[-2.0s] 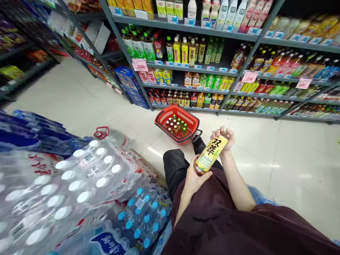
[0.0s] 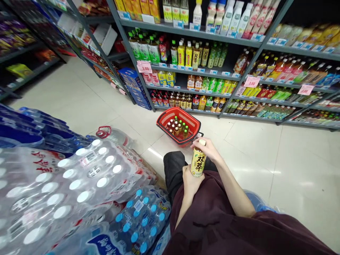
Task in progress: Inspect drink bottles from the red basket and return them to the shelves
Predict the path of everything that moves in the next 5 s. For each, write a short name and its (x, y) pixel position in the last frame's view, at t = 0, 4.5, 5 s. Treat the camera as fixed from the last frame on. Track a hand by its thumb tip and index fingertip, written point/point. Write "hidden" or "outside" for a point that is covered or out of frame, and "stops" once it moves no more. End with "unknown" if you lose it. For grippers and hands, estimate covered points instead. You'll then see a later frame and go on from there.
yellow-label tea bottle: (199, 160) (203, 57) (203, 57)
right hand: (192, 143)/(194, 146) (192, 62)/(193, 60) (170, 120)/(169, 119)

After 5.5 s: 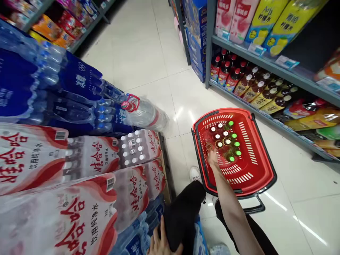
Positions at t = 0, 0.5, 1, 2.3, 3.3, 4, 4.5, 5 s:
yellow-label tea bottle: (211, 152) (223, 227) hidden hidden hidden hidden hidden hidden
left hand: (174, 241)/(161, 217) outside/(149, 244) outside unknown
right hand: (211, 155)/(208, 152) (227, 248)/(232, 239) unknown

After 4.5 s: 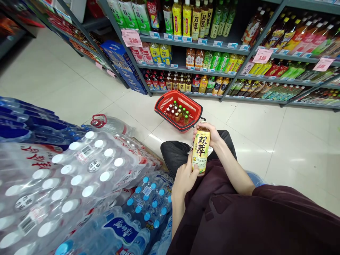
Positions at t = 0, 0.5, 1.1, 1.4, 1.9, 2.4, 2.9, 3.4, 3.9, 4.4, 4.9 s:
yellow-label tea bottle: (201, 151) (201, 150) (202, 146) (201, 144) (199, 146) (201, 144) (201, 141) (203, 142) (204, 142) (207, 146) (207, 146)
left hand: (195, 163)/(192, 151) (197, 163)/(193, 151) (205, 167)/(193, 146) (201, 163)/(191, 146) (200, 167)/(188, 146) (202, 163)/(190, 144) (194, 162)/(189, 147) (191, 161)/(193, 150) (193, 163)/(196, 153) (200, 167)/(205, 166) (201, 166)/(205, 162)
right hand: (199, 124)/(200, 128) (199, 124)/(200, 127) (207, 117)/(207, 123) (209, 115)/(207, 120) (212, 115)/(203, 115) (211, 113)/(206, 117) (208, 114)/(206, 118) (207, 114)/(205, 118) (210, 116)/(204, 113) (215, 115)/(208, 112) (214, 115)/(207, 115)

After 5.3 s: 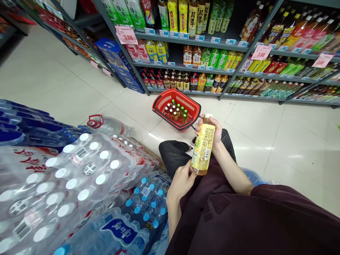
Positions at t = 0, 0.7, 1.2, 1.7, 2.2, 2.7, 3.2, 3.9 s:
yellow-label tea bottle: (203, 147) (202, 144) (196, 141) (196, 141) (193, 142) (198, 142) (195, 141) (196, 136)
left hand: (198, 168)/(200, 164) (197, 167)/(192, 149) (193, 161)/(185, 148) (193, 163)/(182, 148) (179, 163)/(179, 149) (192, 162)/(184, 149) (192, 161)/(181, 147) (182, 151)/(176, 142)
right hand: (209, 117)/(203, 117) (209, 116)/(203, 117) (205, 114)/(202, 115) (208, 116)/(205, 110) (205, 117)/(202, 112) (207, 114)/(204, 111) (197, 120)/(194, 120) (200, 132)/(203, 125)

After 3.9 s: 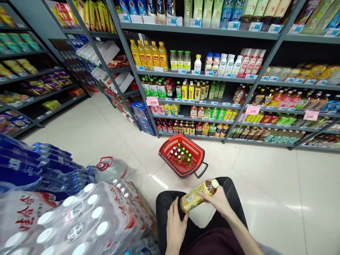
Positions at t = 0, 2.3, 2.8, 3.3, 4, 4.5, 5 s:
yellow-label tea bottle: (198, 196) (210, 91) stops
right hand: (201, 192)/(205, 182) (204, 87)/(208, 85) unknown

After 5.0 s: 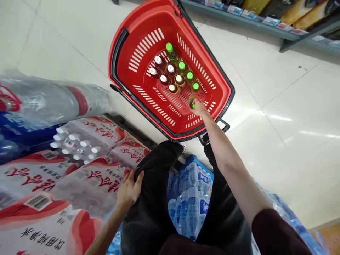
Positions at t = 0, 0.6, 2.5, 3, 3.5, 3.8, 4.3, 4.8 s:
green tea bottle with green cap: (193, 103) (194, 178) outside outside outside outside outside outside
left hand: (141, 173)/(140, 169) (143, 199)/(134, 186) unknown
right hand: (191, 110)/(192, 104) outside/(212, 239) unknown

